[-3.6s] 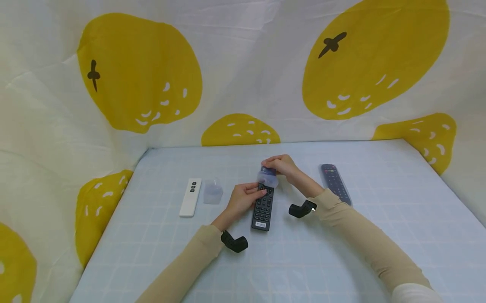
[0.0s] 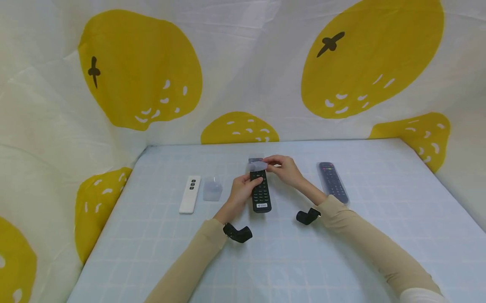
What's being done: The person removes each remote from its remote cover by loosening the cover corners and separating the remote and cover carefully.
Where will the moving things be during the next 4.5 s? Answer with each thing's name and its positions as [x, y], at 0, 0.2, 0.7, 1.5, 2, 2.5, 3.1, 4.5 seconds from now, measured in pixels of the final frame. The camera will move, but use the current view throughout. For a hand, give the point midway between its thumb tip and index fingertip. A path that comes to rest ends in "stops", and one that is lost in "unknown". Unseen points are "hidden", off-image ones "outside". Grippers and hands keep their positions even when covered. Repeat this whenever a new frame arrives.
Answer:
black remote with white label: [259, 185] [259, 185] [263, 187] [261, 188] [253, 189] [255, 195] [254, 193] [253, 186]
translucent silicone remote cover: [257, 164] [258, 164] [263, 165] [263, 163] [257, 166] [265, 172] [263, 171] [255, 164]
left hand: [261, 177] [261, 177] [265, 179] [264, 180] [257, 181] [260, 187] [259, 186] [255, 179]

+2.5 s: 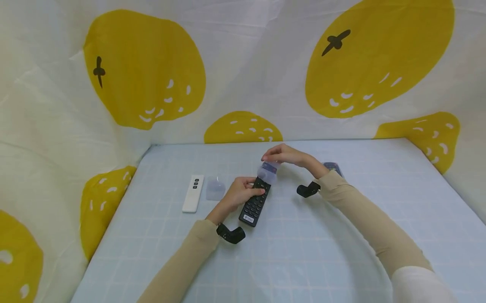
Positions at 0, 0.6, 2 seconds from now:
black remote with white label: [258, 195] [258, 193] [256, 186]
translucent silicone remote cover: [268, 172] [266, 171] [258, 164]

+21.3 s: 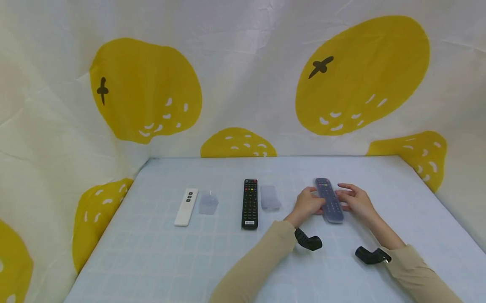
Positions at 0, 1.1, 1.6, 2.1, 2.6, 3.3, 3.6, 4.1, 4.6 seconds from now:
dark remote in translucent cover: [329, 200] [328, 196] [330, 191] [329, 188] [328, 182] [328, 191] [326, 196] [322, 202] [322, 203]
left hand: [323, 197] [322, 198] [324, 190] [321, 187] [323, 185] [323, 186] [319, 188] [316, 194] [313, 196]
right hand: [339, 191] [337, 193] [339, 194] [335, 189] [337, 181] [336, 181] [332, 185] [326, 192] [326, 196]

